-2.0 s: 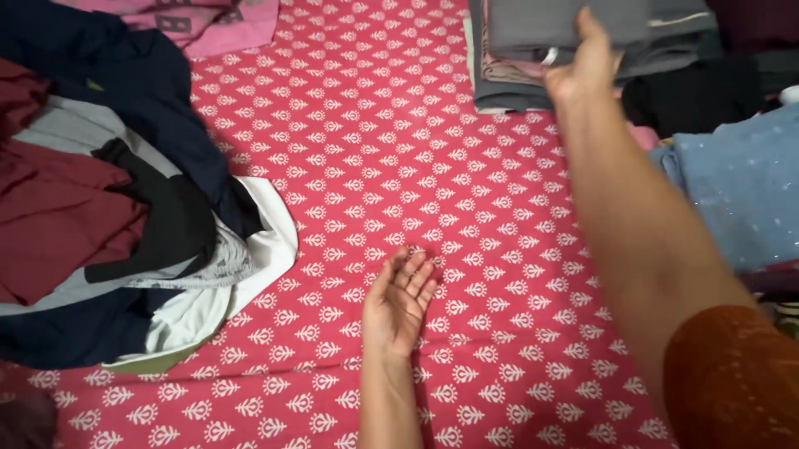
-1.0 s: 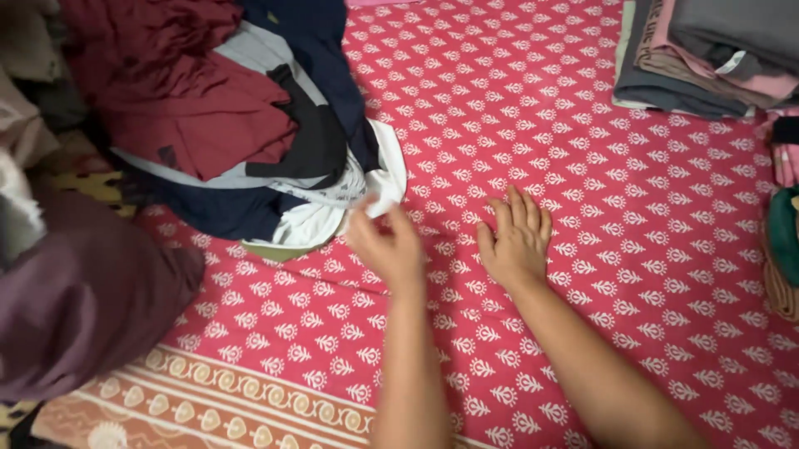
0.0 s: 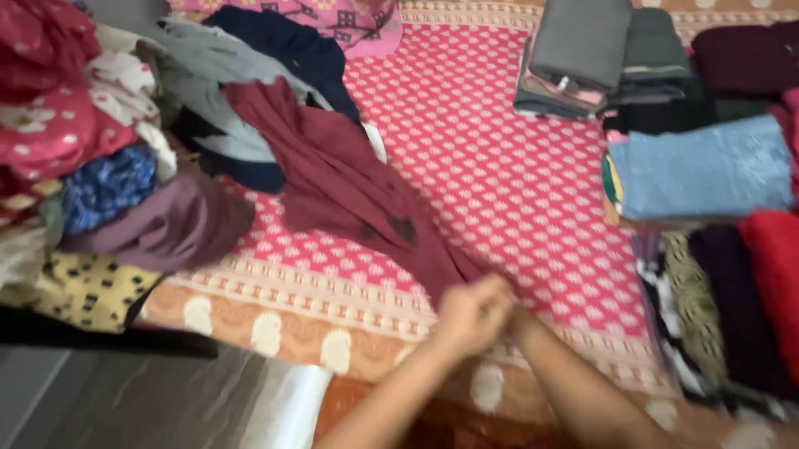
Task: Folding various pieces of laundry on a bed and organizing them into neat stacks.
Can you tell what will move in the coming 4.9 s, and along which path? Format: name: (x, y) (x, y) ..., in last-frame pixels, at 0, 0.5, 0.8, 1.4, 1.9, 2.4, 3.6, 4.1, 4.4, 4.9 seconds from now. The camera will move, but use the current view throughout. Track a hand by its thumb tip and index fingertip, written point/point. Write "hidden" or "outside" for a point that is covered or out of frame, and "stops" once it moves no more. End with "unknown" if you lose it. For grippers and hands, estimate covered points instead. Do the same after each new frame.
maroon T-shirt: (356, 187) (391, 278) (401, 349) outside (451, 343) (456, 320) (613, 117) (429, 260) (443, 260) (446, 273)
left hand: (500, 295)/(500, 288) outside outside outside (322, 285)/(314, 277) (320, 301)/(313, 287) outside (264, 271)/(265, 266) (271, 254)/(255, 253) (444, 335)/(459, 347)
right hand: (460, 283)/(463, 257) (503, 314)/(476, 322) (553, 345)/(516, 335) (695, 275)/(777, 225) (580, 297)/(583, 282) (570, 312)/(553, 285) outside (484, 422)/(480, 400) (511, 381)/(514, 367) (473, 401)/(470, 390)

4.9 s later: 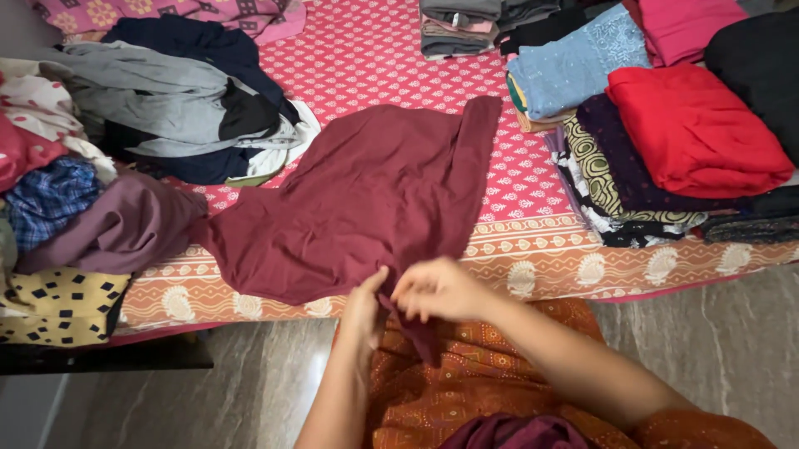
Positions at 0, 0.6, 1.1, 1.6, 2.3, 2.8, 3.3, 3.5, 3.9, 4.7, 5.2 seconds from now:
maroon T-shirt: (368, 212) (352, 267) (374, 243) (379, 42) (392, 225) (389, 180) (394, 181) (395, 182) (376, 186) (348, 241) (339, 221)
left hand: (384, 267)/(401, 276) (265, 360)/(278, 326) (78, 338)/(89, 302) outside/(10, 52) (222, 319)/(225, 308) (216, 211)/(213, 201) (250, 251)/(252, 261) (263, 234)/(266, 239) (209, 251)/(211, 254) (395, 160)/(382, 152) (454, 134)/(452, 134)
right hand: (403, 296)/(402, 292) (469, 193)/(463, 190) (703, 112)/(662, 124) (766, 10)/outside (549, 257)/(555, 272) (538, 169)/(533, 172) (551, 204)/(547, 207) (549, 192)/(542, 201) (536, 197)/(538, 197) (496, 227)/(520, 214) (500, 220)/(511, 220)

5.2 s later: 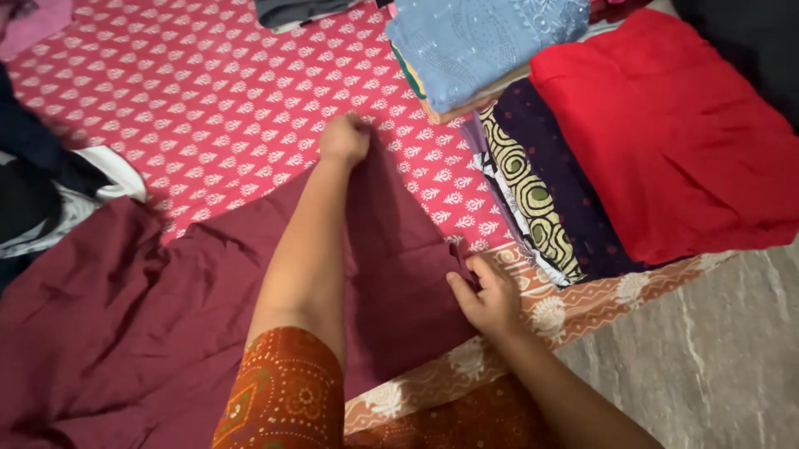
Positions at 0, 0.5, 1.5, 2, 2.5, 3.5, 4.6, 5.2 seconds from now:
maroon T-shirt: (237, 306) (238, 313) (284, 309) (274, 316) (290, 311) (270, 315) (270, 262) (272, 268)
left hand: (364, 129)/(360, 126) (351, 171)/(344, 146) (63, 248)/(42, 250) (196, 268)/(155, 252) (180, 266)/(120, 263) (184, 264)/(126, 262) (238, 392)/(199, 383) (251, 388)/(202, 372)
right hand: (451, 274)/(466, 269) (453, 276)/(475, 260) (397, 139)/(411, 120) (243, 307)/(223, 267) (391, 132)/(405, 112) (291, 299)/(266, 253) (467, 224)/(479, 196) (475, 204)/(481, 201)

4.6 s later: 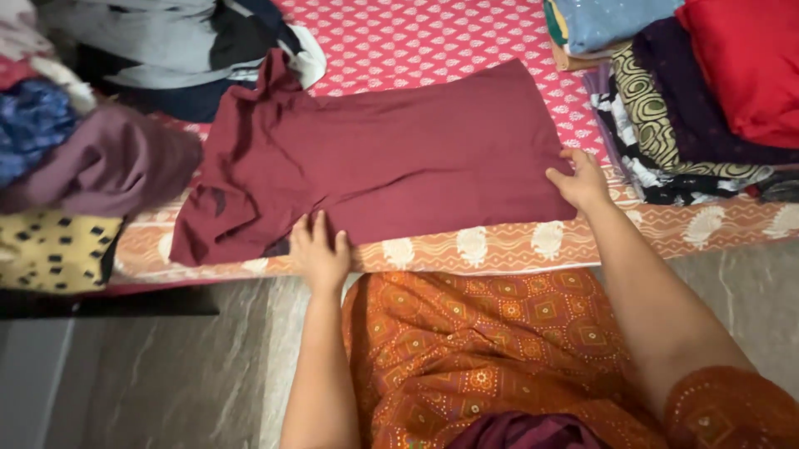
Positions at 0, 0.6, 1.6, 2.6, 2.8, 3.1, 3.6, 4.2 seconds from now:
maroon T-shirt: (381, 162) (381, 169) (386, 173) (365, 171) (380, 170) (382, 165) (378, 172) (386, 166)
left hand: (341, 233)/(317, 216) (347, 238)/(320, 211) (292, 241)/(260, 225) (532, 159)/(527, 154) (531, 218)/(531, 213) (533, 267)/(542, 252) (538, 184)/(537, 177) (455, 206)/(450, 194)
right hand: (548, 170)/(564, 152) (560, 153)/(566, 152) (583, 166)/(576, 153) (571, 180)/(565, 176) (569, 181)/(563, 175) (582, 209)/(551, 183) (541, 229)/(547, 205) (574, 202)/(592, 188)

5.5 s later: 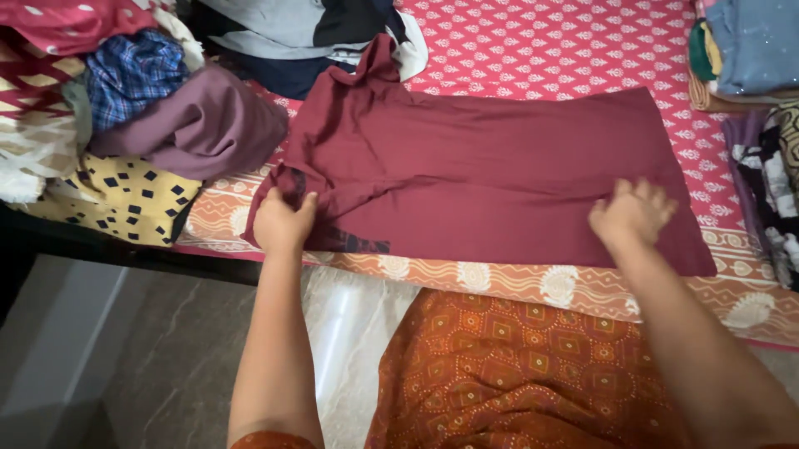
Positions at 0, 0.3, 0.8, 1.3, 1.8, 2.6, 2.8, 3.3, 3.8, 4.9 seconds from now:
maroon T-shirt: (474, 175) (478, 186) (489, 181) (493, 181) (494, 186) (493, 181) (485, 180) (477, 194) (465, 196) (457, 204)
left hand: (315, 196)/(283, 199) (340, 191)/(307, 189) (283, 159)/(269, 164) (302, 187)/(299, 182) (300, 199)/(285, 160) (376, 202)/(357, 175) (370, 204)/(350, 176) (356, 143)/(335, 128) (378, 76)/(350, 57) (318, 238)/(310, 227)
right hand: (594, 201)/(619, 177) (395, 210)/(395, 205) (391, 202)/(385, 199) (393, 209)/(393, 201) (394, 201)/(397, 173) (455, 215)/(484, 173) (567, 195)/(595, 164) (624, 154)/(631, 141) (598, 147)/(602, 110) (677, 224)/(671, 212)

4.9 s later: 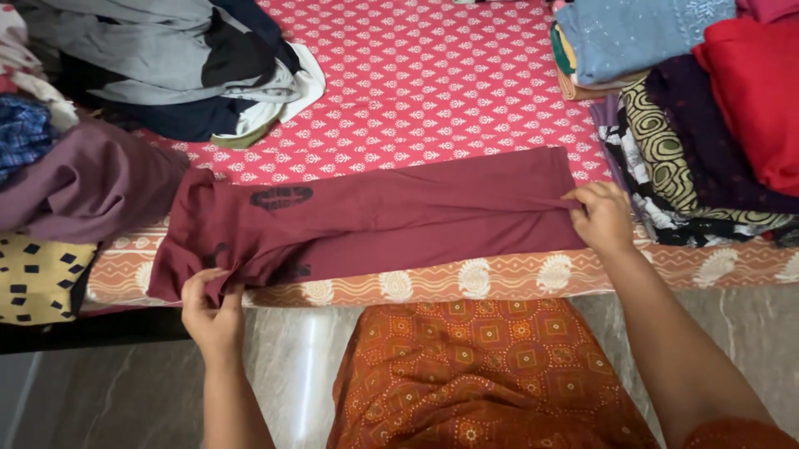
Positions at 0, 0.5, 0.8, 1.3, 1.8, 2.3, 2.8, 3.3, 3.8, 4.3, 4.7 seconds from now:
maroon T-shirt: (375, 224) (378, 226) (383, 227) (382, 225) (385, 223) (385, 222) (380, 223) (380, 223) (380, 225) (382, 221) (394, 219)
left hand: (238, 283)/(225, 274) (313, 209)/(296, 193) (330, 212)/(299, 186) (333, 212)/(296, 182) (338, 216)/(306, 190) (337, 216)/(305, 193) (334, 217)/(300, 194) (331, 216)/(295, 193) (194, 243)/(201, 231) (205, 287)/(199, 275) (200, 227)/(202, 231)
right hand: (574, 209)/(567, 199) (542, 156)/(556, 143) (561, 148)/(553, 140) (558, 158)/(566, 140) (475, 166)/(481, 143) (548, 170)/(550, 153) (554, 149)/(562, 136) (507, 186)/(538, 156) (354, 255)/(351, 246) (303, 280)/(294, 272) (308, 214)/(314, 207)

